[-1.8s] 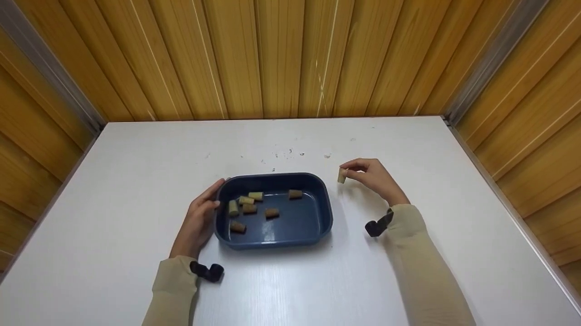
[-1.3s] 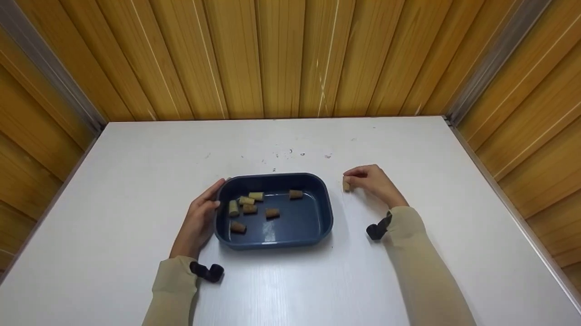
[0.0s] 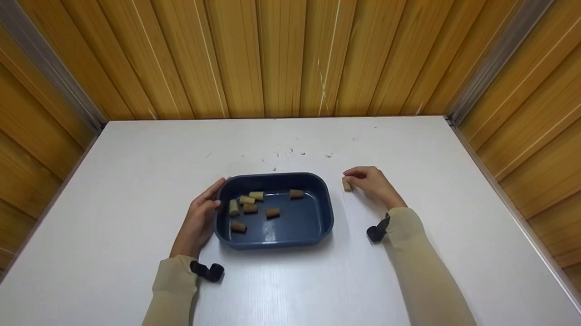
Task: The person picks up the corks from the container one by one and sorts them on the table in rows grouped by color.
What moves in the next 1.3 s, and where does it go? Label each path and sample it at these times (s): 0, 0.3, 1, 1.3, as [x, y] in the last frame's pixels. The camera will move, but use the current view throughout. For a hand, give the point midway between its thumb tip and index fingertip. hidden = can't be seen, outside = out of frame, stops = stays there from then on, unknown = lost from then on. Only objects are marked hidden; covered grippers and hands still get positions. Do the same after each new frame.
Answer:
right hand: [350, 180] [351, 178] [347, 163] [330, 159]

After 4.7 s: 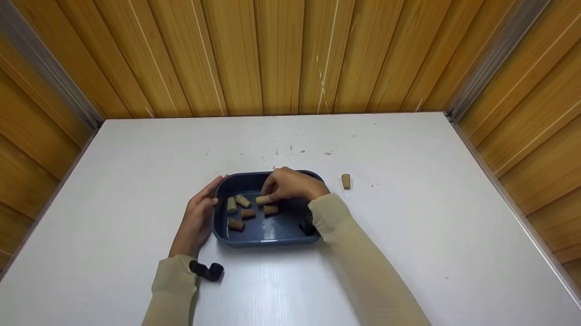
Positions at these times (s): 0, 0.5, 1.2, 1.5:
light tan cork: [263, 199] [272, 190] [300, 172] [313, 167]
right hand: [270, 201] [280, 192] [307, 171] [319, 165]

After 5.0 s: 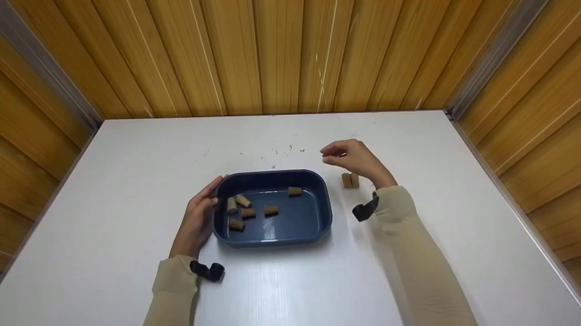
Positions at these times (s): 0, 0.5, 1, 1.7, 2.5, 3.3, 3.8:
light tan cork: [242, 200] [242, 200] [242, 200] [242, 200] [243, 201] [247, 202] [255, 197]
right hand: [327, 160] [294, 172] [272, 185] [252, 198] [246, 203] [250, 204] [257, 199]

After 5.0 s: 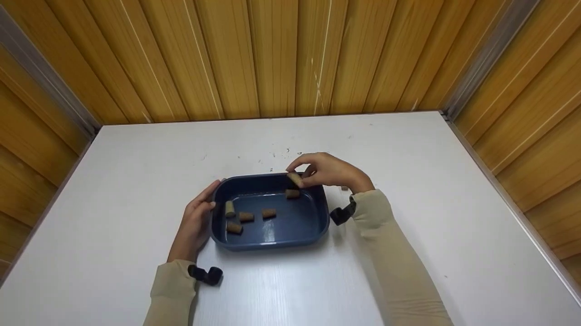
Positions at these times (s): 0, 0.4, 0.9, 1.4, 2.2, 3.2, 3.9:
light tan cork: [295, 179] [312, 171] [338, 168] [357, 175] [360, 181] stops
right hand: [298, 182] [316, 174] [343, 171] [361, 176] [366, 181] [368, 178] [348, 164]

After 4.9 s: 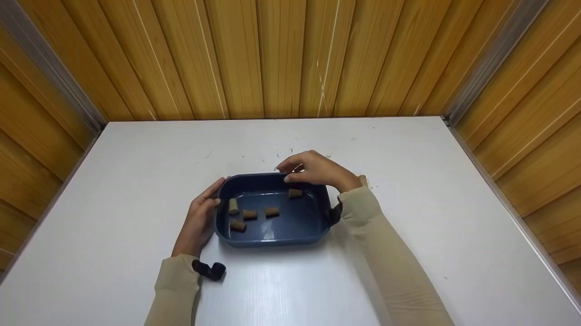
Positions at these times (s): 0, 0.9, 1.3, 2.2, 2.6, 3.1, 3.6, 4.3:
light tan cork: [233, 206] [233, 206] [233, 206] [236, 209] [242, 208] [249, 201] [263, 186] [295, 172]
right hand: [286, 177] [243, 201] [240, 205] [240, 210] [243, 212] [250, 204] [263, 189] [297, 176]

